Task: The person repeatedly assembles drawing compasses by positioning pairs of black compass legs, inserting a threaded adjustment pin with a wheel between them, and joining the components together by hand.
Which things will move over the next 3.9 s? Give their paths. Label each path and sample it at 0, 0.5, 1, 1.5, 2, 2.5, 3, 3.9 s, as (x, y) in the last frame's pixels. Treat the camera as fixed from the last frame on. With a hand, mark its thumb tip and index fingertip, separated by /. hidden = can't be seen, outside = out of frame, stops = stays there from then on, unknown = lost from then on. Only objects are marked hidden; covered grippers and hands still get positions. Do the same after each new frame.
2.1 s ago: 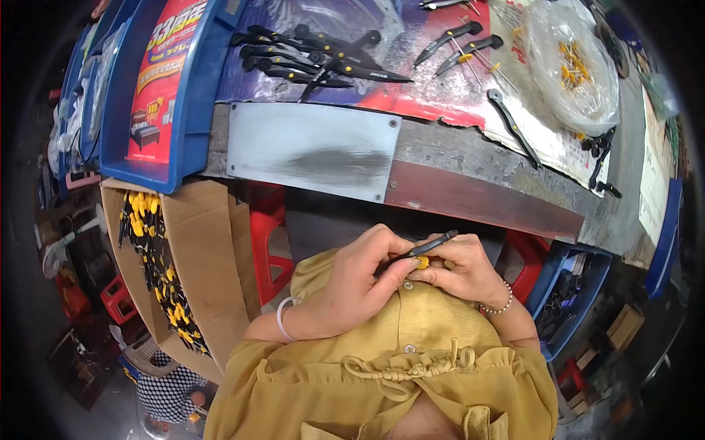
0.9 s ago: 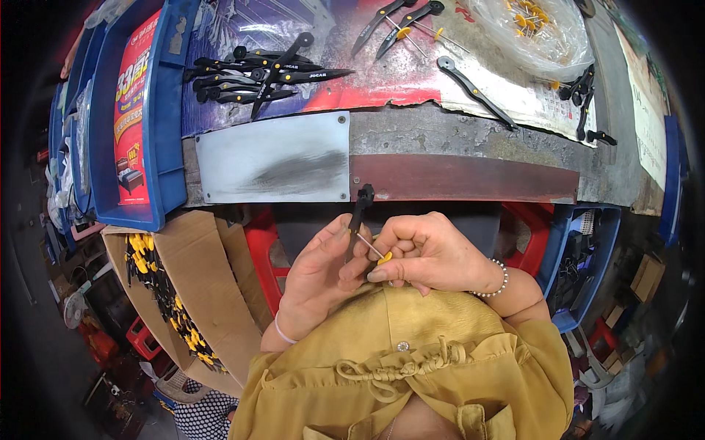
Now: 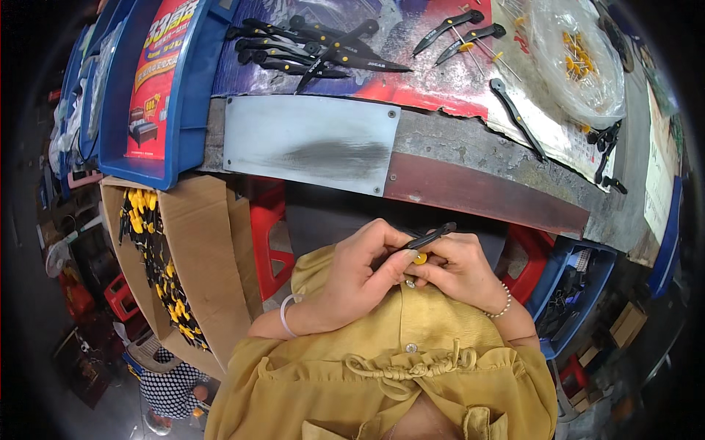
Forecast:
black compass leg: (416, 243) (425, 246) (411, 251) (411, 257) (412, 257) (371, 253) (349, 254) (370, 254)
threaded pin with yellow wheel: (420, 257) (430, 257) (421, 257) (412, 259) (401, 262) (390, 265) (383, 261) (416, 256)
black compass leg: (518, 119) (518, 119) (518, 119) (518, 119) (518, 119) (518, 119) (511, 145) (486, 213)
left hand: (407, 257)/(409, 249) (418, 264)/(411, 253) (404, 266)/(396, 253) (407, 269)/(401, 256) (411, 268)/(406, 253) (381, 258)/(380, 254) (375, 257)/(390, 247) (418, 270)/(430, 246)
right hand: (412, 278)/(407, 258) (405, 262)/(409, 245) (394, 256)/(403, 239) (396, 262)/(397, 246) (395, 261)/(399, 244) (447, 246)/(451, 228) (526, 137)/(517, 118) (494, 232)/(468, 226)

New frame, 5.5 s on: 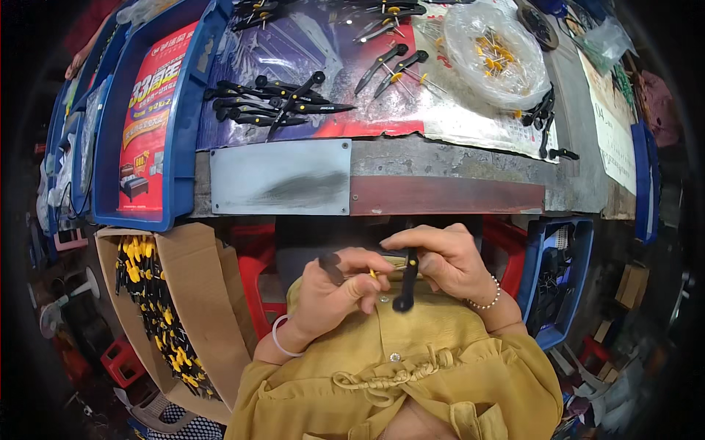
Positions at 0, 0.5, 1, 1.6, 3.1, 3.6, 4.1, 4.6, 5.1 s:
black compass leg: (336, 275) (319, 239) (317, 234) hidden (433, 288) (439, 303) (441, 297) (442, 286) (439, 279)
threaded pin with yellow wheel: (373, 274) (342, 254) (328, 251) (359, 267) (433, 251) (442, 267) stops
black compass leg: (411, 267) (361, 239) (352, 253) (414, 267) (442, 217) (450, 233) (448, 236) (447, 246) (444, 252)
left hand: (379, 280)/(385, 268) (331, 254)/(348, 250) (319, 242)/(334, 249) (357, 279)/(365, 229) (408, 297)/(400, 277) (416, 313)/(406, 285) (418, 308)/(408, 282) (421, 300)/(411, 278) (418, 291)/(411, 272)
right hand: (418, 253)/(405, 222) (373, 281)/(381, 275) (354, 285)/(381, 282) (382, 282)/(385, 244) (467, 313)/(452, 200) (455, 339)/(463, 219) (455, 328)/(463, 223) (449, 298)/(463, 239) (437, 289)/(455, 242)

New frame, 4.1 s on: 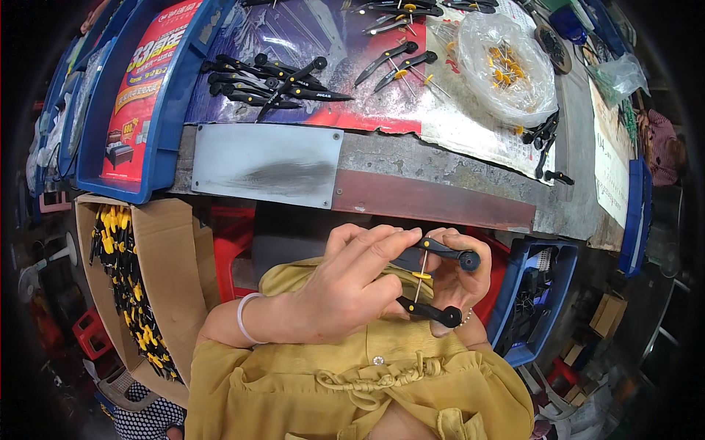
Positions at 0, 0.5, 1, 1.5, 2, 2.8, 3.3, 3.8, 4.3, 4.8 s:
black compass leg: (418, 308) (420, 297) (418, 290) (416, 273) (389, 264) (384, 260) (367, 254) (371, 242) (385, 247) (428, 237)
threaded pin with yellow wheel: (422, 275) (422, 274) (418, 273) (412, 262) (397, 272) (394, 262) (376, 257) (381, 248) (396, 253) (441, 239)
black compass leg: (433, 246) (431, 257) (426, 262) (419, 250) (405, 280) (405, 266) (387, 255) (392, 247) (410, 254) (444, 251)
left hand: (392, 317)/(385, 289) (397, 308)/(388, 285) (394, 299)/(389, 278) (395, 290)/(389, 270) (383, 281)/(374, 234) (381, 272)/(391, 253) (368, 271)/(373, 244) (373, 280)/(365, 237) (383, 281)/(377, 226) unknown
right hand: (429, 342)/(449, 235) (426, 310)/(448, 251) (414, 300)/(439, 254) (430, 271)/(436, 239) (431, 267)/(404, 239) (408, 228)/(389, 230) (386, 263)/(375, 227) (381, 264)/(381, 238) (382, 270)/(385, 239) (429, 239)/(436, 228)

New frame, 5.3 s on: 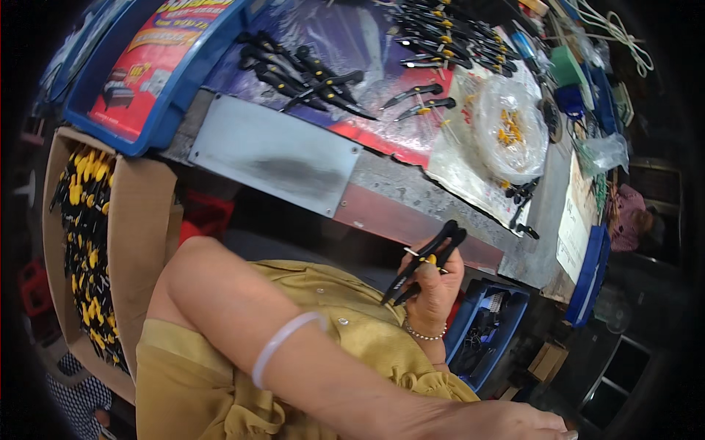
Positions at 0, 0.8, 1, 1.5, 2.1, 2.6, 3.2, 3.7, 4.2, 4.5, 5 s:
black compass leg: (420, 260) (390, 256) (391, 256) (382, 256) (391, 266) stops
threaded pin with yellow wheel: (430, 260) (395, 265) (397, 264) (392, 264) (402, 274) (395, 275) (408, 275) (399, 273) (409, 284) stops
black compass leg: (436, 267) (407, 267) (411, 263) (412, 267) (416, 279) (418, 286) (425, 284) (427, 289) (430, 302) (433, 299) (433, 294)
left hand: outside (373, 276)/(384, 234) (379, 282)/(394, 244) (373, 284)/(380, 245) (380, 290)/(384, 256) (374, 289)/(380, 263) (378, 283)/(384, 259) (375, 283)/(380, 261) stops
right hand: (428, 267)/(424, 248) (383, 279)/(383, 252) (384, 276)/(386, 249) (393, 274)/(393, 254) (383, 272)/(392, 268) (389, 272)/(403, 265) (408, 270)/(405, 266) (399, 263)/(402, 263) (396, 274)/(402, 270) (402, 276)/(412, 264) (399, 288)/(402, 273)

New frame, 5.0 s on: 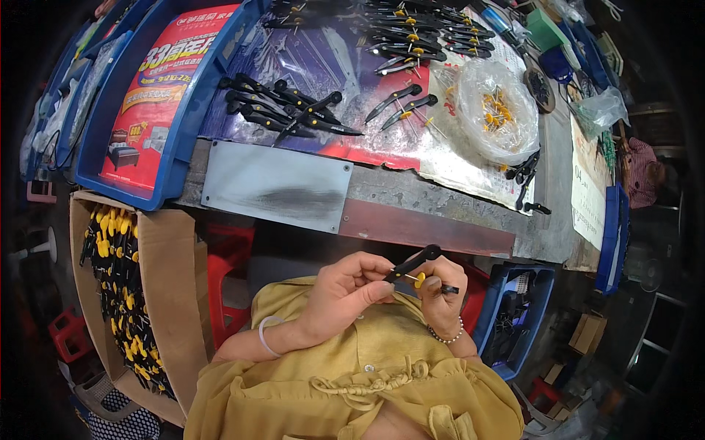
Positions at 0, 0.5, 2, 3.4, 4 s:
black compass leg: (403, 268) (399, 269) (380, 273) (357, 260) (373, 265)
threaded pin with yellow wheel: (420, 280) (418, 284) (401, 288) (385, 274) (384, 287)
black compass leg: (444, 288) (437, 299) (419, 299) (462, 175) (466, 176)
left hand: (386, 285)/(392, 268) (384, 285)/(389, 267) (383, 286)/(384, 279) (367, 267)/(364, 266) (375, 275)/(375, 268)
right hand: (409, 287)/(413, 272) (409, 291)/(414, 272) (401, 285)/(402, 279) (464, 184)/(477, 164) (392, 287)/(385, 287)

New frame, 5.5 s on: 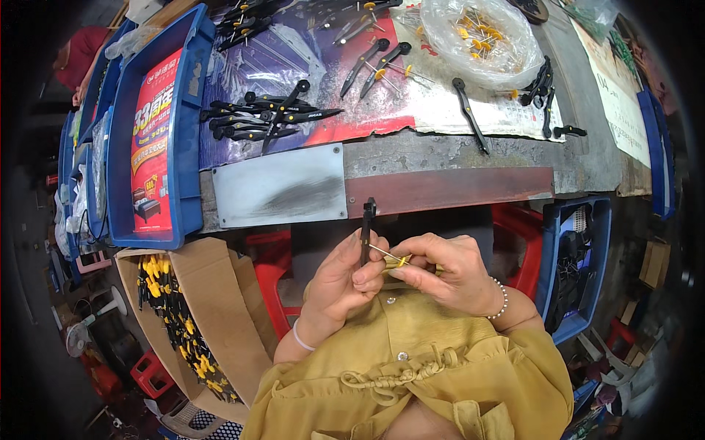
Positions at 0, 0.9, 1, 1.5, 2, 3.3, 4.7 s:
black compass leg: (366, 236) (376, 243) (376, 243) (396, 252) (360, 236) (375, 240) (406, 250)
threaded pin with yellow wheel: (402, 261) (398, 267) (398, 268) (406, 269) (436, 255) (386, 265) hidden
left hand: (352, 237)/(368, 241) (362, 250)/(367, 249) (363, 250)/(366, 250) (386, 266)/(386, 260) (353, 242)/(364, 244) (367, 251)/(366, 248) (399, 264)/(398, 254)
right hand: (402, 271)/(402, 254) (401, 279)/(403, 264) (401, 278)/(403, 265) (404, 277)/(405, 262) (429, 262)/(434, 249) (388, 275)/(387, 260) (397, 265)/(409, 247)

